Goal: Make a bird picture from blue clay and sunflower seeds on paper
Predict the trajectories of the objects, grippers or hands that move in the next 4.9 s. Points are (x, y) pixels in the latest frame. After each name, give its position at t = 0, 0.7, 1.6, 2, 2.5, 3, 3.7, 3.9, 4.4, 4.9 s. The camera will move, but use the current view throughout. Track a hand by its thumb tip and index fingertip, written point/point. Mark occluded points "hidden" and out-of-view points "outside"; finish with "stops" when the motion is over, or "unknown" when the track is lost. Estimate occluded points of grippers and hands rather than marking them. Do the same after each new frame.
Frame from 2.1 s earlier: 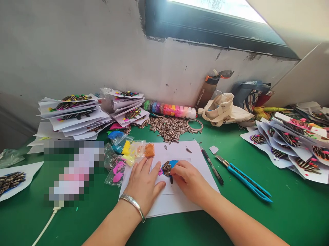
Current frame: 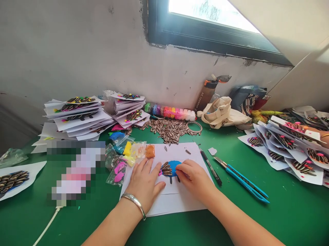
striped sunflower seed: (166, 149) (166, 149) (164, 145) (167, 147) (171, 163) (169, 165) (171, 165) (170, 165) (168, 166) hidden
right hand: (179, 170)/(176, 173) (183, 163)/(177, 163) (166, 147)/(164, 147) (172, 148)/(166, 149) (176, 162)/(171, 162) (173, 162)/(170, 164) (176, 162)/(173, 162) (175, 162)/(172, 166) (179, 148)/(174, 150) (174, 144)/(171, 146)

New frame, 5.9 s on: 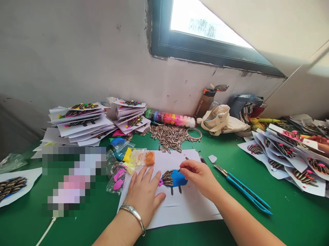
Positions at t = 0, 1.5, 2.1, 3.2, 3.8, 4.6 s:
striped sunflower seed: (179, 170) (175, 175) (175, 175) (173, 173) (171, 173) hidden
right hand: (182, 170)/(180, 170) (179, 174)/(176, 174) (179, 174)/(176, 175) (178, 171)/(175, 174) (189, 163)/(185, 164) (186, 141)/(183, 140)

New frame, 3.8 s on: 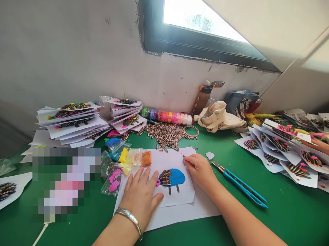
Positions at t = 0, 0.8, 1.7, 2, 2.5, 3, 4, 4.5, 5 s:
metal bangle ring: (191, 132) (191, 132) (184, 137) (184, 137) (202, 132) (203, 133) (206, 136) stops
right hand: (186, 161)/(182, 162) (183, 139)/(180, 138) (186, 143)/(182, 143) (186, 143)/(185, 147) (202, 137)/(201, 139) (199, 140)/(196, 140) (197, 147)/(193, 148) (189, 146)/(184, 148) (184, 153)/(180, 154)

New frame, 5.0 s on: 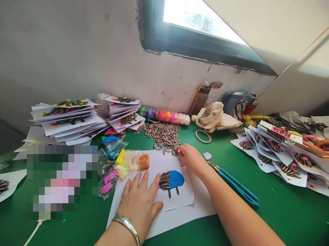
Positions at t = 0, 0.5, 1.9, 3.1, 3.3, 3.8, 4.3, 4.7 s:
striped sunflower seed: hidden (169, 154) (177, 159) (170, 176) (170, 176) (170, 177) (169, 177) (171, 179)
right hand: (181, 152)/(177, 154) (174, 153)/(172, 155) (182, 164)/(178, 165) (175, 177)/(171, 180) (175, 176)/(172, 180) (177, 180)/(171, 182) (175, 181)/(170, 185) (178, 180)/(175, 184)

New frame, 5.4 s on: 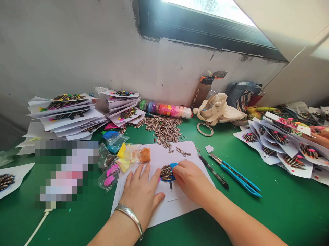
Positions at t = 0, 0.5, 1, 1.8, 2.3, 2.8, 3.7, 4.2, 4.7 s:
striped sunflower seed: (171, 152) (168, 151) (177, 161) (173, 174) (171, 173) (174, 175) (171, 175) (171, 175) hidden
striped sunflower seed: (187, 154) (187, 154) (187, 154) (187, 154) (187, 154) (187, 154) (185, 154) (183, 152) (176, 179)
right hand: (179, 171)/(177, 178) (175, 154)/(172, 157) (181, 163)/(176, 164) (178, 174)/(175, 180) (177, 176)/(173, 179) (180, 175)/(177, 180) (188, 154)/(184, 157) (187, 153)/(183, 155) (181, 178)/(175, 180)

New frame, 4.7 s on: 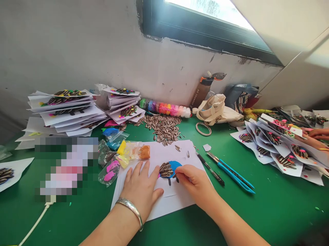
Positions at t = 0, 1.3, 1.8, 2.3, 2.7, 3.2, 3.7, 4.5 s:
striped sunflower seed: (188, 154) (188, 154) (188, 154) (188, 154) (188, 154) (188, 154) (186, 151) (181, 145)
right hand: (180, 174)/(174, 176) (180, 177)/(173, 179) (178, 177)/(170, 181) (179, 175)/(175, 178) (177, 174)/(173, 178) (183, 164)/(179, 166) (177, 148)/(174, 149) (182, 146)/(182, 148)

